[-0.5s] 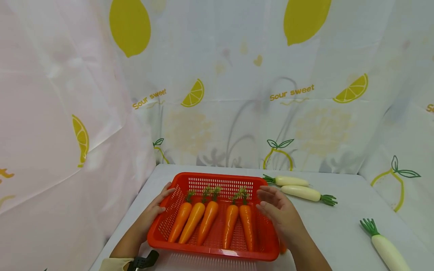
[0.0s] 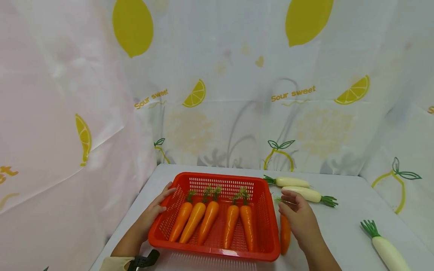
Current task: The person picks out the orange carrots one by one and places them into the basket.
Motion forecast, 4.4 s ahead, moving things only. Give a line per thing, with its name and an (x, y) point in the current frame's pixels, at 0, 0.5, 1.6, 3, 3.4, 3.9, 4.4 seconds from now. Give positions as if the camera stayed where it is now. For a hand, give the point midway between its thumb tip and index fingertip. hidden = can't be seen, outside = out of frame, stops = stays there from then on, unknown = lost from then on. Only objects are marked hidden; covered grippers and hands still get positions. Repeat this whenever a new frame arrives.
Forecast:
orange carrot with green top: (285, 227) (285, 227) (285, 226) (288, 226) (288, 220) (287, 215) (282, 211)
right hand: (277, 197) (282, 209) (279, 216) (285, 214) (286, 209) (287, 205) (283, 200)

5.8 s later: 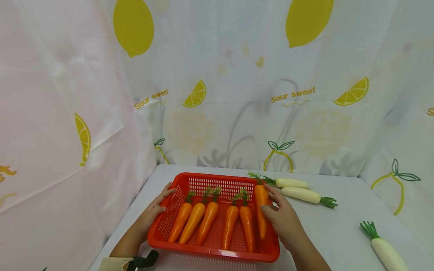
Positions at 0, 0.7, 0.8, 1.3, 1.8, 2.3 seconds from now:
orange carrot with green top: (262, 207) (242, 225) stops
right hand: (258, 194) (259, 194) (260, 194) (262, 195) (271, 198) (274, 200)

